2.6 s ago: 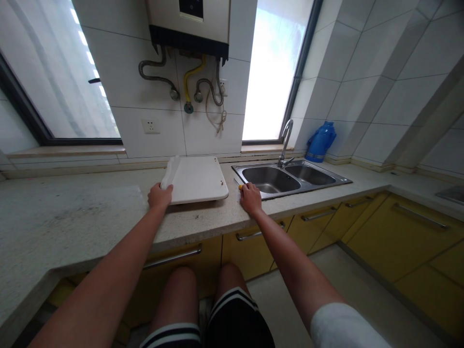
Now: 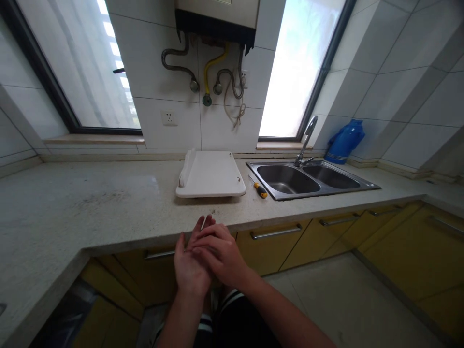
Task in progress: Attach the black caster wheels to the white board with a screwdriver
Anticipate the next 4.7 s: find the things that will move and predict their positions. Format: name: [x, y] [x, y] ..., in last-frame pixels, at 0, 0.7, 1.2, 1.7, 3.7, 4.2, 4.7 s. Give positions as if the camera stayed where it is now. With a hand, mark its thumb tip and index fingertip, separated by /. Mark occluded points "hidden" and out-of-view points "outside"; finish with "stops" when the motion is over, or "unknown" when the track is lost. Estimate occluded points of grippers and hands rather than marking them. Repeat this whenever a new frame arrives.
left hand: [188, 233]/[200, 218] [100, 176]/[106, 185] [45, 175]/[64, 196] unknown
right hand: [195, 250]/[190, 247] [248, 191]/[247, 190] [247, 191]/[247, 194] [247, 191]/[246, 195] unknown

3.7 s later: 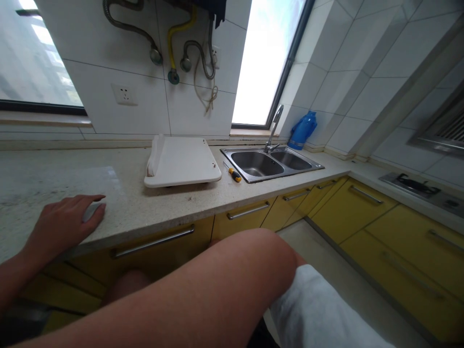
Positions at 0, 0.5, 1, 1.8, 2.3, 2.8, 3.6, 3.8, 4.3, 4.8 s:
white board: [183, 160] [183, 160] [183, 160] [184, 160] [184, 162] [170, 166] [162, 167] stops

